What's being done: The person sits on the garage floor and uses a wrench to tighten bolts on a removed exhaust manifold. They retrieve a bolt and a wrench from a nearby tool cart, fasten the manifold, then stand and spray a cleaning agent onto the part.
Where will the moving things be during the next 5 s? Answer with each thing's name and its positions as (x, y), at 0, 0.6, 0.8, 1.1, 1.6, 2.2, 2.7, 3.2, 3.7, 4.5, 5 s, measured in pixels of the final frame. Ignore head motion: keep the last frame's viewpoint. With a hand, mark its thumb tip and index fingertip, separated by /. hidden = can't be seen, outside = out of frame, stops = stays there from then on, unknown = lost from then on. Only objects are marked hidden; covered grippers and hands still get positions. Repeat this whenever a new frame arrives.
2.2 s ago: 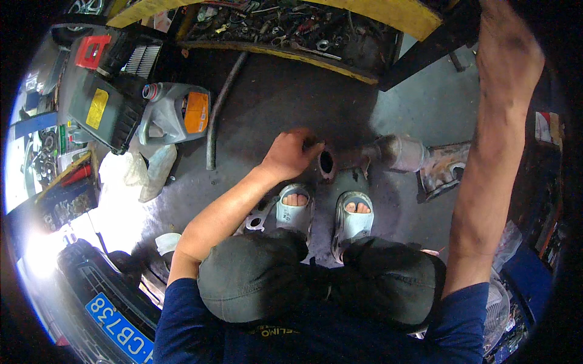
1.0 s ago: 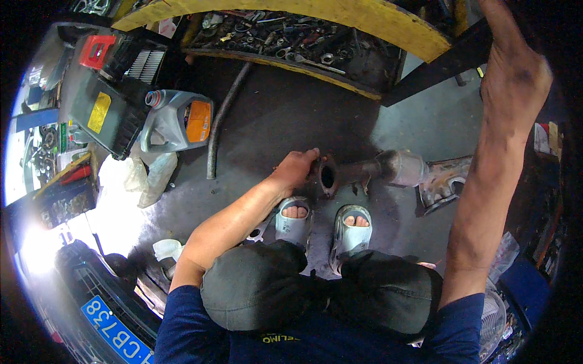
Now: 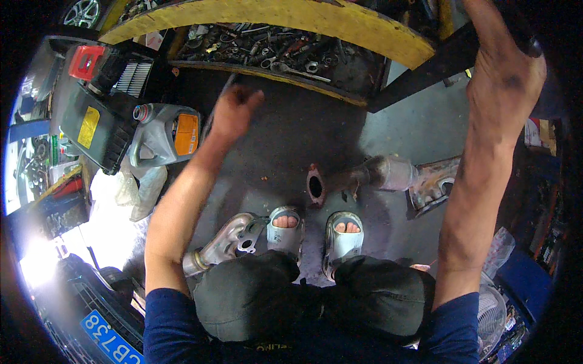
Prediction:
silver combination wrench: hidden hidden hidden hidden (500, 121) (323, 191) (305, 200) (307, 199) (334, 206) (354, 178) (360, 179)
small metal nut: hidden hidden hidden hidden (264, 126) (290, 189) (273, 211) (277, 210) (297, 201) hidden hidden
left hand: (260, 95)/(252, 99) (287, 67)/(281, 67) (286, 61)/(284, 62) (289, 58)/(285, 59) (255, 119)/(260, 126) (281, 181)/(283, 191) (265, 207)/(265, 216) (272, 211)/(269, 211) (293, 209)/(292, 194) (288, 183)/(283, 176) (303, 173)/(295, 173)

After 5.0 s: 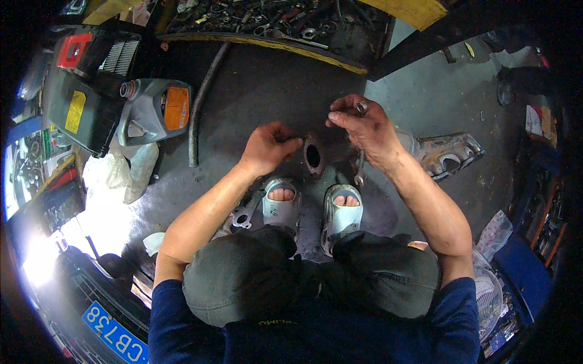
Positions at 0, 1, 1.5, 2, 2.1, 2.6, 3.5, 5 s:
rusty exhaust manifold with catalytic converter: (405, 144) (405, 144) (405, 144) (389, 142) stops
silver combination wrench: (362, 148) (359, 151) (356, 151) (334, 153) (333, 152) (332, 148) (332, 153) (335, 165)
left hand: (300, 143)/(291, 143) (300, 139)/(293, 132) (303, 139)/(294, 133) (310, 138)/(298, 140) (310, 138)/(298, 139) (309, 141)/(299, 140) (276, 100)/(271, 107) (193, 29)/(191, 24)
right hand: (333, 114)/(334, 110) (328, 120)/(330, 118) (325, 126)/(327, 122) (342, 161)/(332, 143) (343, 160)/(332, 142) (342, 160)/(334, 146) (341, 164)/(334, 147) (343, 175)/(332, 159)

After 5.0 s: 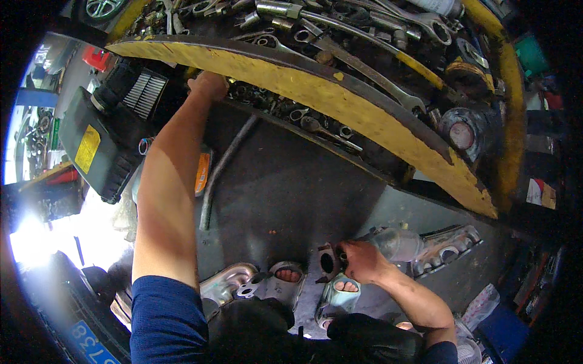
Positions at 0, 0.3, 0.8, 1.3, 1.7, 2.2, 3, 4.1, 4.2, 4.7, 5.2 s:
rusty exhaust manifold with catalytic converter: (397, 245) (398, 245) (396, 246) (397, 246) (396, 245) (408, 260) stops
silver combination wrench: (343, 258) (343, 258) (341, 262) (349, 260) (358, 256) (374, 250) (458, 268) (468, 263) (466, 263) (368, 266) (362, 257)
small brass-colored nut: hidden hidden hidden hidden (284, 100) (331, 228) (474, 234) (495, 228) (493, 228) (352, 262) (335, 258)
left hand: (223, 81)/(222, 73) (233, 80)/(229, 72) (235, 83)/(231, 72) (233, 82)/(230, 74) (266, 88)/(276, 89) (325, 229)/(329, 217) (315, 112)/(308, 101) (317, 169)/(314, 161) (324, 174)/(322, 166) (348, 274)/(347, 264) (307, 265)/(301, 257)
right hand: (349, 268)/(341, 251) (349, 267)/(339, 250) (351, 271)/(341, 257) (350, 273)/(339, 258) (349, 271)/(341, 257) (341, 251)/(350, 222) (467, 244)/(474, 224) (493, 237)/(491, 224) (490, 237)/(488, 222) (352, 271)/(355, 253) (352, 269)/(354, 249)

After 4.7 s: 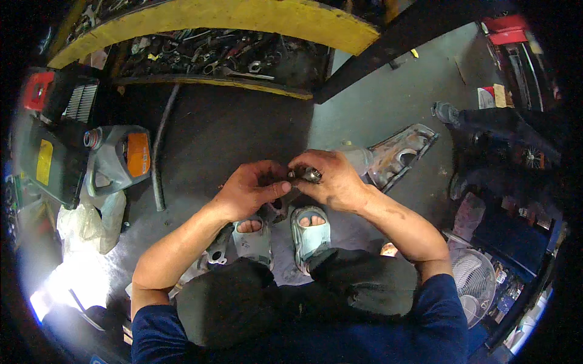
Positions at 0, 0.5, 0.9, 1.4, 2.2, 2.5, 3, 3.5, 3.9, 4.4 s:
rusty exhaust manifold with catalytic converter: (357, 162) (357, 162) (345, 161) stops
silver combination wrench: (312, 175) (309, 177) (299, 188) stops
small brass-colored nut: (292, 175) (278, 180) (269, 184) (259, 187) (261, 187) hidden hidden hidden (260, 186) (259, 186)
left hand: (291, 186)/(289, 180) (256, 200)/(249, 195) (255, 192)/(249, 192) (257, 192)/(252, 188) (266, 188)/(253, 180) (260, 190)/(250, 192) (259, 192)/(252, 186) (260, 193)/(255, 182) (267, 189)/(252, 182) (263, 185)/(255, 181)
right hand: (297, 185)/(293, 165) (302, 191)/(298, 171) (303, 192)/(297, 181) stops

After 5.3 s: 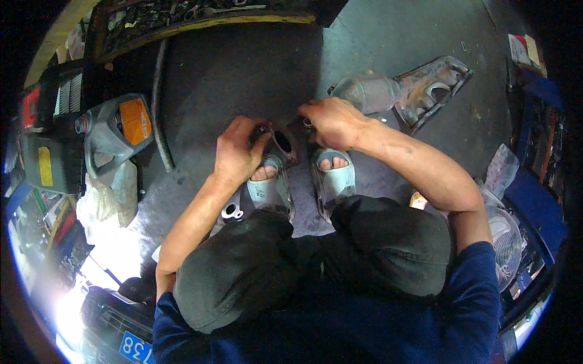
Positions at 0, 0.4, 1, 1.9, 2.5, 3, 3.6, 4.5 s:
silver combination wrench: (308, 123) (308, 123) (309, 122) (307, 122) (306, 123) (306, 122) (317, 121) (350, 111)
small brass-colored nut: (263, 129) (273, 144) (286, 164) (284, 166) (284, 166) (282, 164) hidden hidden
left hand: (269, 131)/(259, 125) (268, 125)/(256, 131) (285, 170)/(279, 179) (286, 175)/(276, 150) (286, 172)/(273, 174) (284, 175)/(271, 165) (291, 174)/(278, 161) (294, 162)/(279, 157)

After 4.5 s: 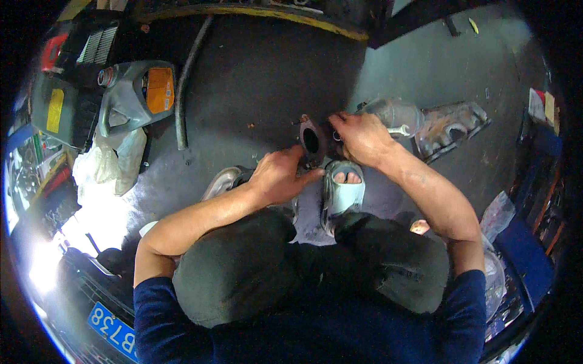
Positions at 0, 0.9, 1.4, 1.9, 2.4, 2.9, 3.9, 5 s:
rusty exhaust manifold with catalytic converter: (394, 117) (390, 106) stops
silver combination wrench: (377, 132) (379, 116) (348, 120) (334, 100) (359, 87) (496, 70) hidden hidden
left hand: (315, 169)/(301, 161) (303, 145)/(299, 127) (304, 137)/(303, 124) (306, 139)/(302, 128) (270, 31)/(241, 36) unknown
right hand: (345, 141)/(335, 120) (414, 72)/(393, 89) (386, 97)/(371, 113) (354, 62)/(355, 85) (346, 45)/(362, 70) (466, 59)/(464, 61) unknown

